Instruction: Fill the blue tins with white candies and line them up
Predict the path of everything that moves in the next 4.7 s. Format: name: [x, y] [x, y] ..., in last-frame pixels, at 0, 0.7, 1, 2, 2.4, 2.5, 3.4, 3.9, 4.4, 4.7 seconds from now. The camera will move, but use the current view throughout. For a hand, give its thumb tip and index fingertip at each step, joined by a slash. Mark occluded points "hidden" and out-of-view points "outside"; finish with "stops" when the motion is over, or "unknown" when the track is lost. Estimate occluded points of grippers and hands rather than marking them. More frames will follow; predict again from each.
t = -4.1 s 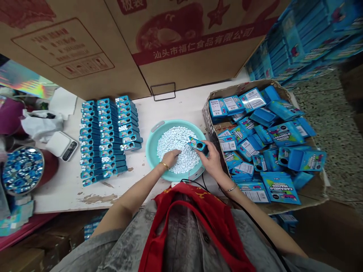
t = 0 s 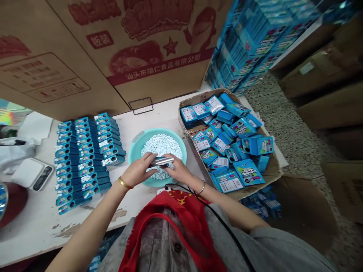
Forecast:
narrow metal scoop: [163, 161] [113, 168] [119, 162] [153, 148] [165, 165] [164, 166] [158, 154] [161, 156] [164, 166] [160, 157]
blue candy tin: [161, 163] [112, 175] [113, 166] stops
blue candy tin: [209, 157] [209, 158] [210, 148] [182, 162] [183, 161] [183, 161] [167, 158] [176, 146] [172, 150] [170, 152]
left hand: [156, 169]/[158, 158] [111, 177]/[110, 172] [120, 171]/[119, 165] [149, 154]/[152, 152] [164, 171]/[168, 163] [163, 170]/[167, 162] [155, 161]/[160, 155] [157, 160]/[162, 158] [159, 172]/[163, 165] [150, 164]/[156, 159]
right hand: [163, 166]/[160, 158] [201, 156]/[206, 154] [208, 152]/[215, 142] [183, 162]/[186, 157] [184, 161]/[187, 157] [184, 162]/[188, 156] [170, 162]/[166, 156] [177, 153]/[181, 146] unknown

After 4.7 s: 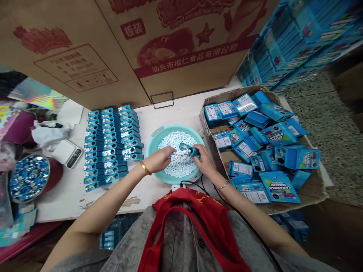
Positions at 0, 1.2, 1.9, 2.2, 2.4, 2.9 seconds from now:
narrow metal scoop: [179, 153] [183, 160] [183, 150] [180, 144] [174, 141] [180, 162]
blue candy tin: [189, 150] [195, 145] [186, 154] [185, 152] [188, 147] [193, 143]
left hand: [169, 159]/[175, 155] [177, 168]/[185, 163] [174, 156]/[180, 152] [170, 149]/[174, 148] [166, 145]/[170, 143] [178, 168]/[185, 163]
right hand: [195, 156]/[192, 148] [195, 150]/[200, 143] [191, 158]/[186, 150] [192, 156]/[188, 149] [194, 152]/[193, 144] [194, 149]/[199, 142]

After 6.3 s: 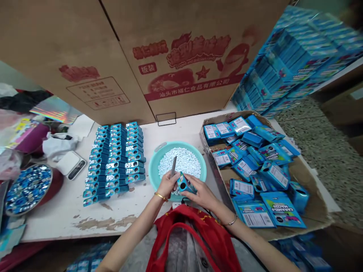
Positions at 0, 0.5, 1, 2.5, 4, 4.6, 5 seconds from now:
narrow metal scoop: [174, 165] [163, 162] [153, 163] [176, 164] [180, 172] [179, 160] [174, 149]
blue candy tin: [187, 184] [192, 178] [205, 178] [199, 161] [193, 155] [184, 161] [188, 158]
left hand: [180, 171]/[176, 175] [167, 169]/[165, 172] [161, 172]/[157, 174] [170, 171]/[173, 164] [177, 177]/[184, 173] [171, 164]/[176, 161] [166, 155]/[170, 154]
right hand: [183, 191]/[182, 174] [198, 170]/[192, 172] [207, 170]/[204, 169] [198, 166]/[202, 159] [193, 161]/[197, 153] [191, 167]/[186, 158] [193, 165]/[190, 157]

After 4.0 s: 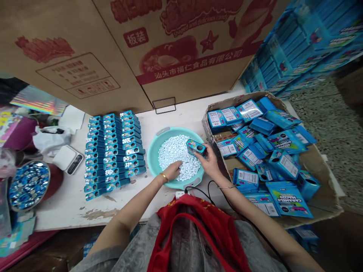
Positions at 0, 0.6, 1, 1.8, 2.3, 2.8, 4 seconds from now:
narrow metal scoop: [181, 164] [181, 155] [174, 142] [185, 163] [183, 152] [175, 146] [183, 151]
blue candy tin: [196, 147] [187, 155] [191, 151] [197, 147] [186, 154] [192, 148] [186, 154]
left hand: [179, 169]/[185, 165] [172, 159]/[178, 155] [166, 149]/[170, 147] [178, 169]/[183, 161] [174, 158]/[181, 155] [167, 151]/[172, 148] [173, 159]/[181, 153]
right hand: [196, 154]/[200, 145] [193, 160]/[188, 151] [196, 158]/[193, 149] [198, 152]/[200, 144] [193, 160]/[187, 151] [196, 155]/[194, 147] [192, 159]/[185, 151]

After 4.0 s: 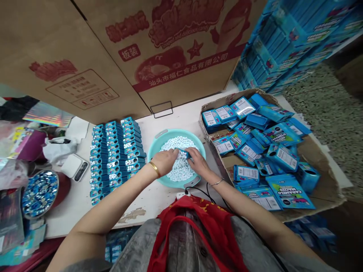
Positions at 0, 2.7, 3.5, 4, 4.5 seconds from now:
narrow metal scoop: [180, 151] hidden [176, 159] [170, 145] [184, 163]
blue candy tin: [184, 154] [134, 178] stops
blue candy tin: hidden [209, 172] [185, 160] [193, 154] [198, 150]
left hand: [171, 159]/[179, 153] [189, 166]/[189, 161] [168, 166]/[174, 163] [162, 151]/[167, 148] [181, 171]/[187, 166]
right hand: [190, 159]/[183, 151] [208, 169]/[202, 164] [193, 167]/[186, 157] [197, 160]/[196, 151] [196, 155]/[200, 149]

